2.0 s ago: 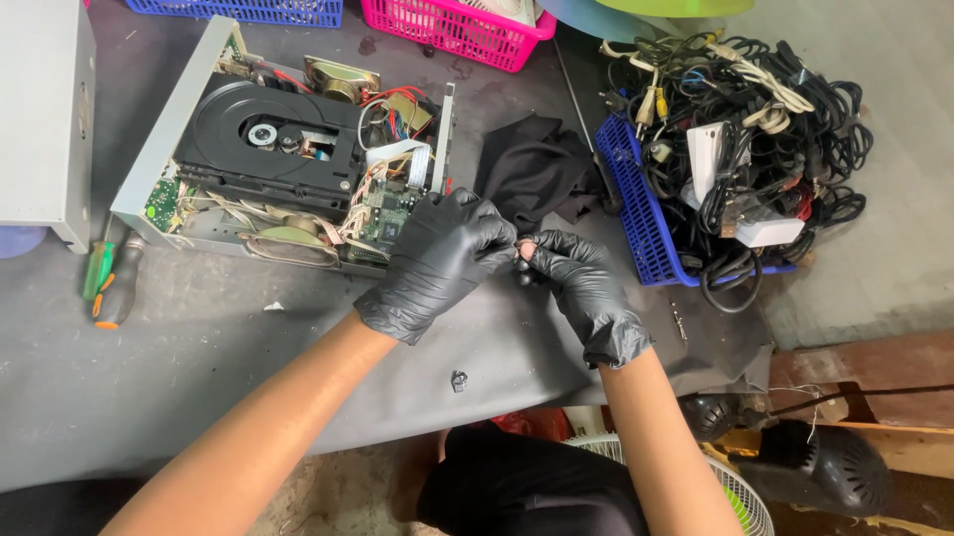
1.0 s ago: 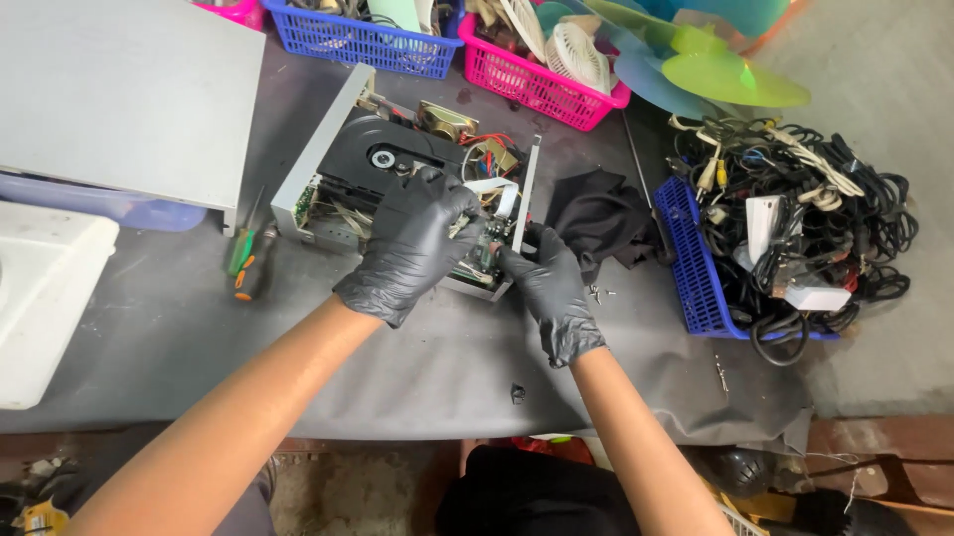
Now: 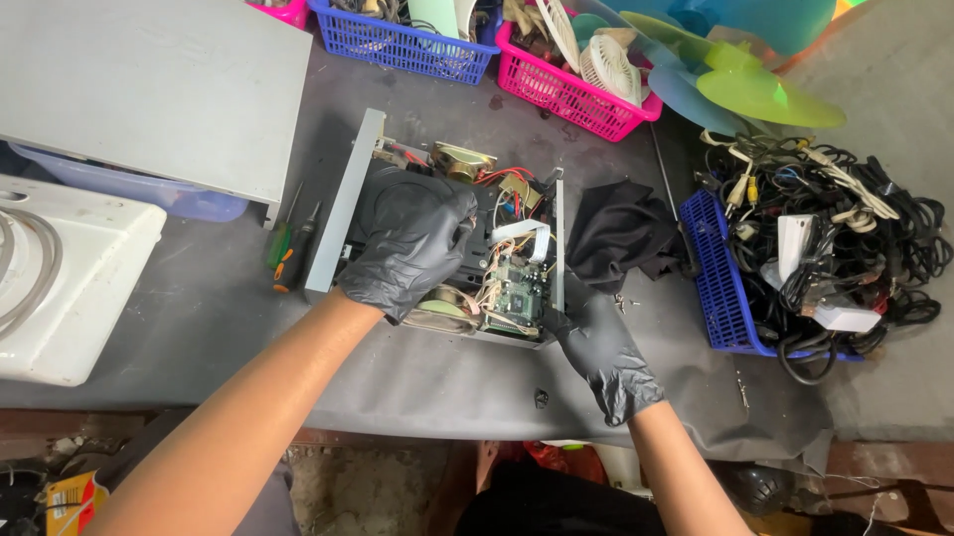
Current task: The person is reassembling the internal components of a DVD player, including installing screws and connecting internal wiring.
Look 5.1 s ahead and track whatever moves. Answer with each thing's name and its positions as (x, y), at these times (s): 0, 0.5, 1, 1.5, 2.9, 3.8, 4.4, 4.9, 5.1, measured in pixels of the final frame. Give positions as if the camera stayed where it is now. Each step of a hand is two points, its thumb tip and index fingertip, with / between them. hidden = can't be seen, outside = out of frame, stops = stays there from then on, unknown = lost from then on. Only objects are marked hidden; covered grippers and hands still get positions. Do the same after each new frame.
left hand: (473, 227)/(464, 214) (483, 199)/(479, 190) (475, 187)/(476, 176) (485, 200)/(475, 181) (498, 217)/(490, 179) (493, 215)/(476, 187) (496, 215)/(479, 183) (494, 196)/(480, 171) (471, 158)/(450, 146)
right hand: (527, 304)/(527, 267) (527, 187)/(529, 191) (484, 179)/(485, 179) (494, 184)/(495, 179) (492, 195)/(484, 192) (491, 192)/(492, 201) (492, 194)/(486, 197) (483, 171)/(478, 173) (457, 157)/(454, 166)

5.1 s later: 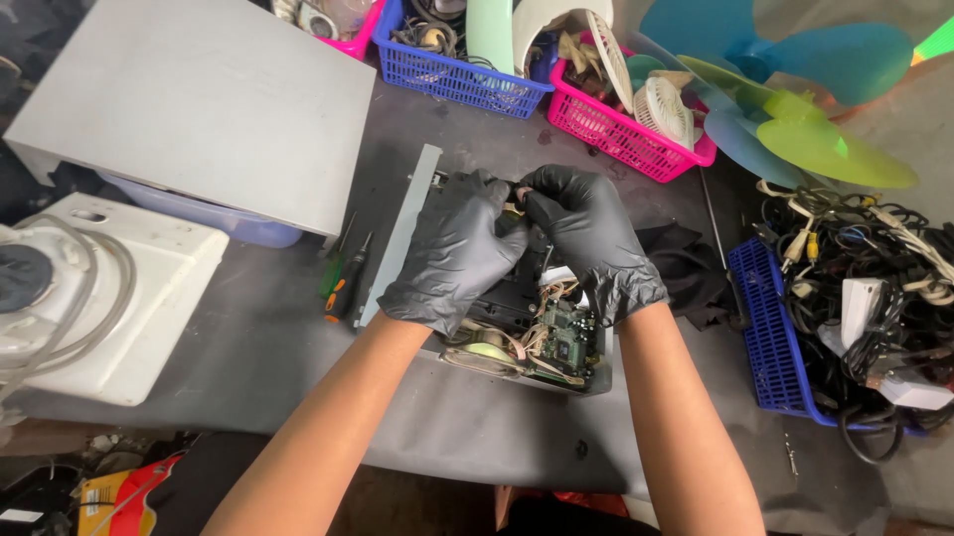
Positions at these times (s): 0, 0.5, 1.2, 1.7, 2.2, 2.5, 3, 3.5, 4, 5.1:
black and orange screwdriver: (346, 286) (346, 286) hidden hidden (583, 171) (626, 162) (605, 171) (597, 177) stops
left hand: (537, 207)/(514, 190) (330, 213)/(335, 217) (329, 206)/(324, 216) (383, 221)/(394, 190) (554, 236)/(543, 226) (538, 229)/(532, 228) (536, 239)/(542, 237) (538, 245)/(550, 234) stops
right hand: (520, 202)/(516, 210) (325, 291)/(322, 253) (341, 280)/(363, 257) (404, 238)/(389, 227) (555, 177)/(578, 141) (603, 161)/(620, 140) (583, 173)/(601, 145) (578, 183)/(594, 155) (572, 187)/(589, 160) (582, 193)/(602, 155)

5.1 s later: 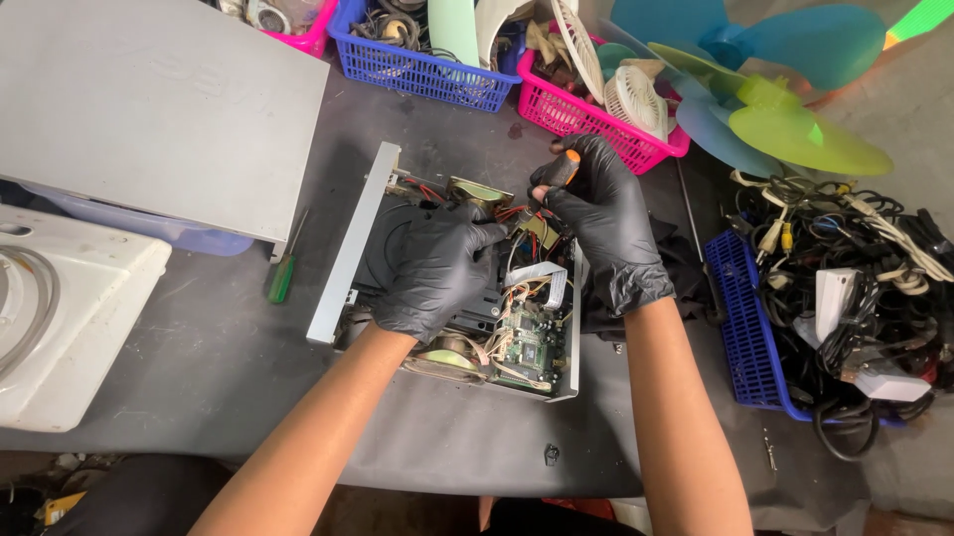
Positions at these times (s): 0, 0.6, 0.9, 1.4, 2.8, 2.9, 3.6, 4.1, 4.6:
black and orange screwdriver: (553, 179) (551, 183) (543, 192) (548, 189) (547, 186) (550, 185) (551, 187) (548, 198) (543, 192)
right hand: (530, 191)/(549, 151) (529, 185)/(544, 152) (544, 180)/(545, 150) (533, 180)/(538, 141) (538, 186)/(538, 163) (545, 190)/(542, 164) (542, 195)/(541, 171) (542, 197)/(537, 168) (531, 192)/(523, 172)

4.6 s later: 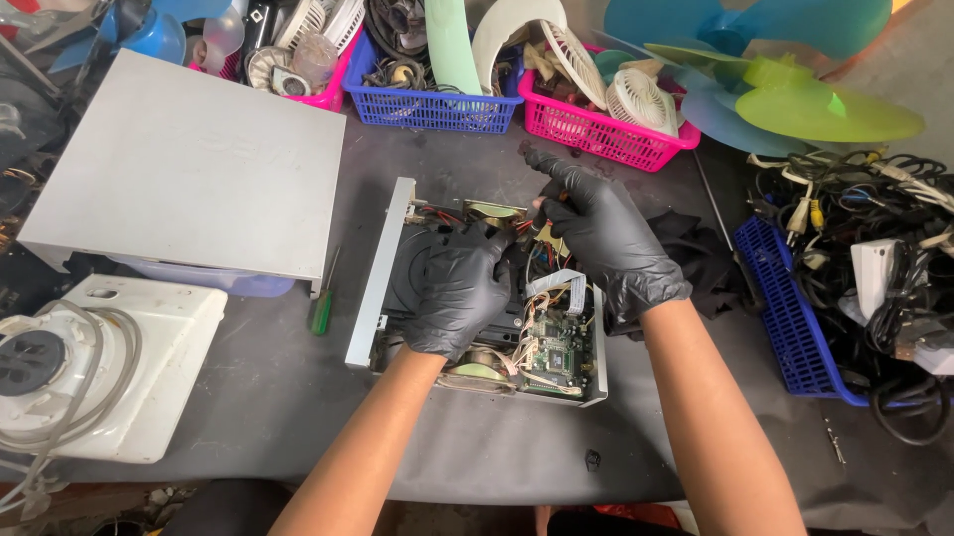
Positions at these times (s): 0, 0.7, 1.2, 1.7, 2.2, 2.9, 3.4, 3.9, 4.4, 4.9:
black and orange screwdriver: (549, 203) (547, 206) (541, 204) (543, 205) (543, 210) (531, 213) (528, 204) (524, 215) (520, 226) (534, 224)
left hand: (509, 264)/(516, 238) (520, 286)/(506, 257) (527, 285)/(492, 235) (511, 281)/(510, 242) (524, 269)/(504, 245) (516, 271)/(503, 231) (508, 279)/(505, 245) (512, 269)/(501, 232) (513, 277)/(493, 244) (516, 270)/(507, 228)
right hand: (537, 204)/(527, 187) (540, 204)/(539, 198) (538, 209)/(529, 197) (533, 196)/(527, 194) (535, 210)/(533, 201) (526, 219)/(523, 215) (531, 216)/(530, 201) (541, 209)/(556, 210) (525, 234)/(514, 229) (533, 228)/(532, 217)

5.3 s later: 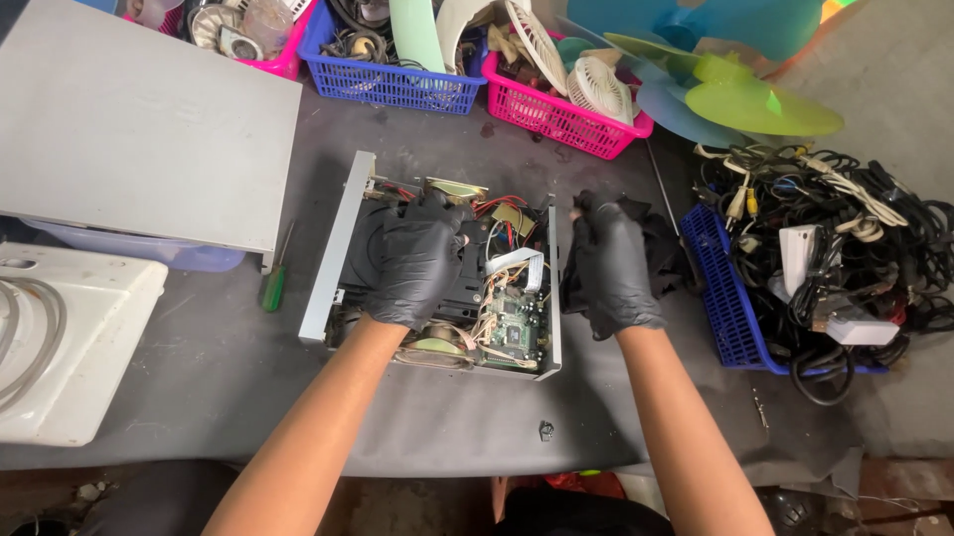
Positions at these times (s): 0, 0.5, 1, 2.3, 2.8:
left hand: (470, 237)/(454, 202) (470, 236)/(451, 208) (508, 228)/(511, 213) (373, 248)/(331, 183) (365, 238)/(361, 172)
right hand: (578, 218)/(576, 206) (554, 288)/(547, 271) (570, 223)/(521, 196) (510, 274)/(537, 217) (512, 262)/(551, 219)

